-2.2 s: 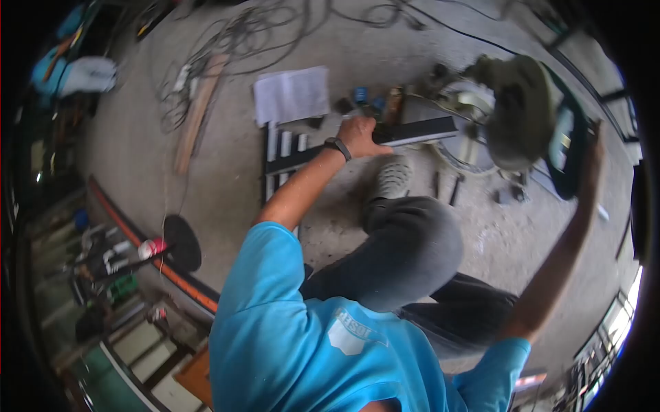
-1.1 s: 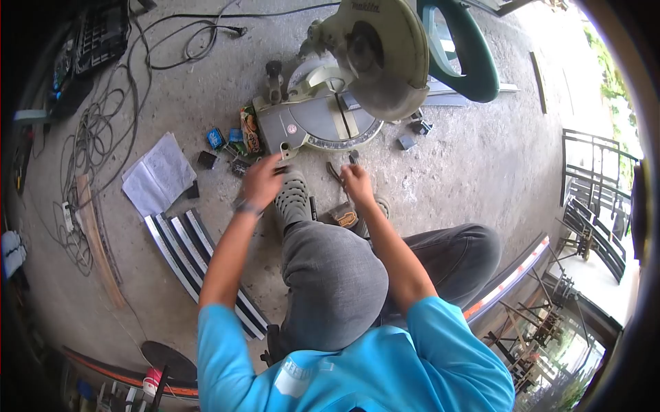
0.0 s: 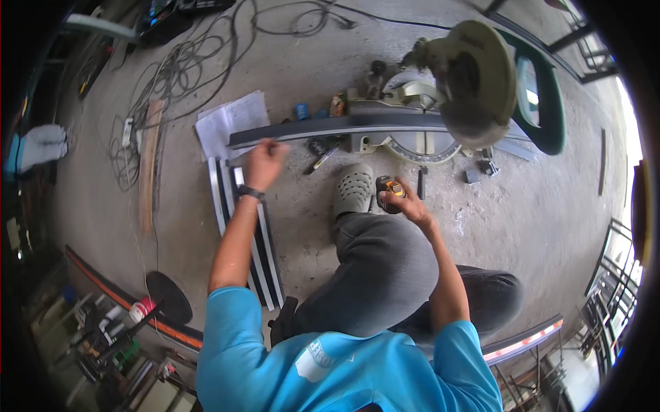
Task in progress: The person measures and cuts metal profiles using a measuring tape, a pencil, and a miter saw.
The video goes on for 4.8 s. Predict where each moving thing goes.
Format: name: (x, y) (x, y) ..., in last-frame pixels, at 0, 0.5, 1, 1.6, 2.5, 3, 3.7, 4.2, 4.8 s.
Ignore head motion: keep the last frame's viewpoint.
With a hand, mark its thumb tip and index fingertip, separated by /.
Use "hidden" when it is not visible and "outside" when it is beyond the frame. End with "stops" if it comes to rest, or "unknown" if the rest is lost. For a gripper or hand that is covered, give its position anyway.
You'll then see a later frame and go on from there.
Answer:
tape measure with yellow blade: (390, 193) (386, 155) (399, 130) (404, 137) (398, 136) (403, 138) (403, 139) (406, 140) (394, 198)
black marking pencil: (272, 149) (270, 142) (267, 135) (257, 137) (337, 106) (363, 104) (365, 104) (363, 105) hidden
left hand: (285, 148)/(278, 147) (259, 152)/(257, 150) (279, 143)/(267, 124) (247, 146)/(246, 133) (351, 114)/(346, 110) (376, 118)/(372, 117) (375, 119)/(371, 119) (375, 114)/(371, 110) (291, 138)/(277, 115)
right hand: (383, 196)/(396, 179) (395, 166)/(389, 143) (409, 143)/(395, 123) (413, 153)/(398, 129) stops

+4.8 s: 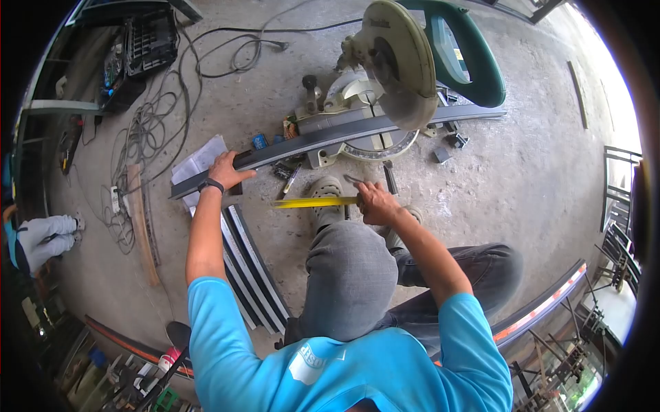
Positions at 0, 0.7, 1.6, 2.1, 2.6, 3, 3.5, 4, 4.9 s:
tape measure with yellow blade: (363, 201) (372, 227) stops
green and beige miter saw: (398, 66) (398, 66) (396, 96) (396, 98) (396, 98) (396, 100) (403, 108) (402, 106) (401, 67)
dark grey metal profile: (335, 134) (343, 119) (333, 119) (336, 119) (338, 119) (366, 117) (365, 119) (367, 120) (188, 235)
left hand: (252, 172)/(235, 154) (309, 140)/(294, 121) (315, 141)/(296, 124) (315, 141)/(297, 123) (315, 140)/(298, 124) (318, 140)/(301, 125) (313, 140)/(292, 122) (316, 140)/(295, 122) (209, 249)/(199, 256)
right hand: (364, 208)/(356, 184) outside (477, 99)/(446, 116) (475, 106)/(445, 120) (474, 106)/(444, 121) (471, 114)/(445, 124) (466, 133)/(449, 141) (459, 141)/(445, 145) (512, 85)/(505, 65)

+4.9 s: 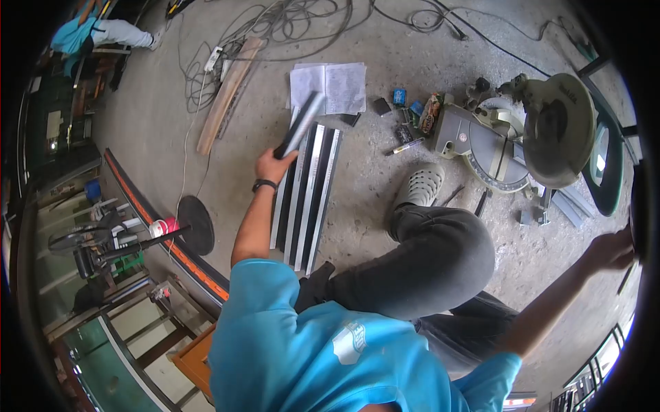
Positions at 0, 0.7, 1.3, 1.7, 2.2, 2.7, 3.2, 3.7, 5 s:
tape measure with yellow blade: (445, 233) (445, 233) (445, 216) (444, 204) (443, 189) (476, 174) (488, 160) (486, 166) (478, 163)
black marking pencil: hidden hidden (433, 129) (398, 113) (441, 156) (415, 126) (387, 99) (386, 110) (454, 131)
dark grey metal profile: (299, 126) (277, 161) (285, 145) stops
dark grey metal profile: hidden hidden (489, 146) (474, 139) (464, 131) (464, 131) (473, 134) (443, 123) (424, 113)
left hand: (296, 153)/(279, 152) (287, 140)/(275, 145) (432, 135)/(431, 119) (401, 117)/(393, 110) (451, 182)/(444, 172) (363, 103)/(358, 105) (396, 112)/(390, 93) (375, 105)/(378, 100) (448, 135)/(443, 124)
right hand: (622, 215)/(625, 199) (515, 174)/(506, 173) (434, 173)/(439, 177) (437, 228)/(447, 218) (436, 197)/(454, 176) (476, 189)/(478, 163) (488, 177)/(487, 150) (489, 186)/(488, 156) (479, 179)/(480, 152)

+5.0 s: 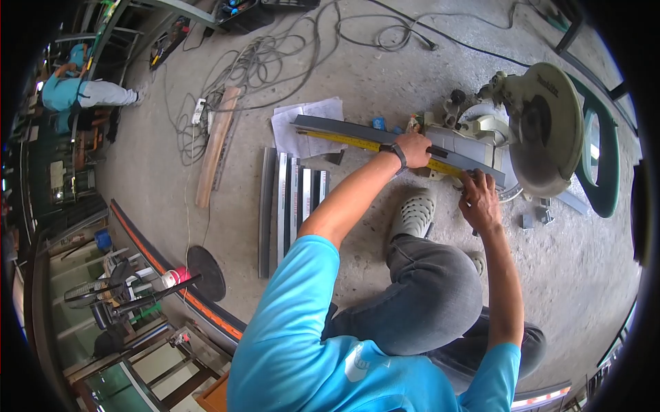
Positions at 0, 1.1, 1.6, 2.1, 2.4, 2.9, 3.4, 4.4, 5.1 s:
tape measure with yellow blade: (467, 179) (466, 185) (496, 201) (495, 201) (497, 201) (496, 201) (497, 202) hidden hidden
black marking pencil: (436, 152) (424, 150) (429, 144) (469, 154) (472, 152) (474, 154) (462, 150) hidden hidden
green and beige miter saw: (542, 130) (542, 130) (542, 130) (542, 130) (542, 130) (542, 130) (542, 130) (542, 130) (541, 149)
dark grey metal profile: (402, 141) (419, 150) (428, 153) (429, 156) (431, 156) (431, 156) (436, 157) (423, 154) (426, 138)
left hand: (431, 158)/(425, 147) (426, 158)/(417, 150) (435, 144)/(426, 138) (479, 171)/(475, 170) (478, 174)/(475, 171) (479, 174)/(476, 173) (472, 160)/(468, 158) (418, 160)/(403, 138) (445, 151)/(433, 118)
right hand: (469, 198)/(466, 171) (464, 205)/(464, 176) (495, 216)/(494, 192) (492, 216)/(493, 192) (492, 217)/(493, 192) (493, 216)/(493, 191) (492, 216)/(494, 192) (439, 247)/(450, 225) (612, 168)/(584, 163)

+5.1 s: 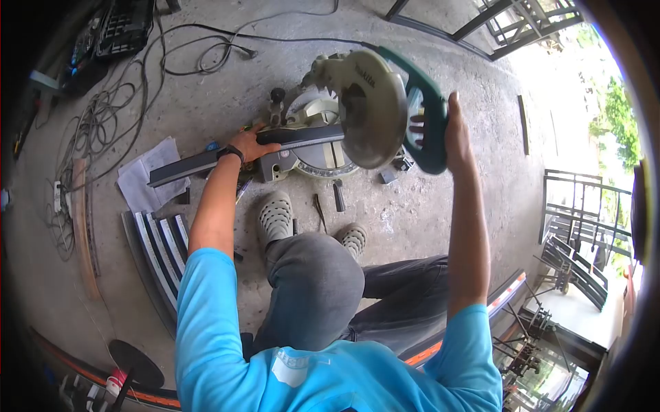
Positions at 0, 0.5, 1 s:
green and beige miter saw: (371, 109) (363, 119) (362, 120)
right hand: (454, 93)/(421, 103) (440, 130)/(408, 141) (436, 137)/(405, 146)

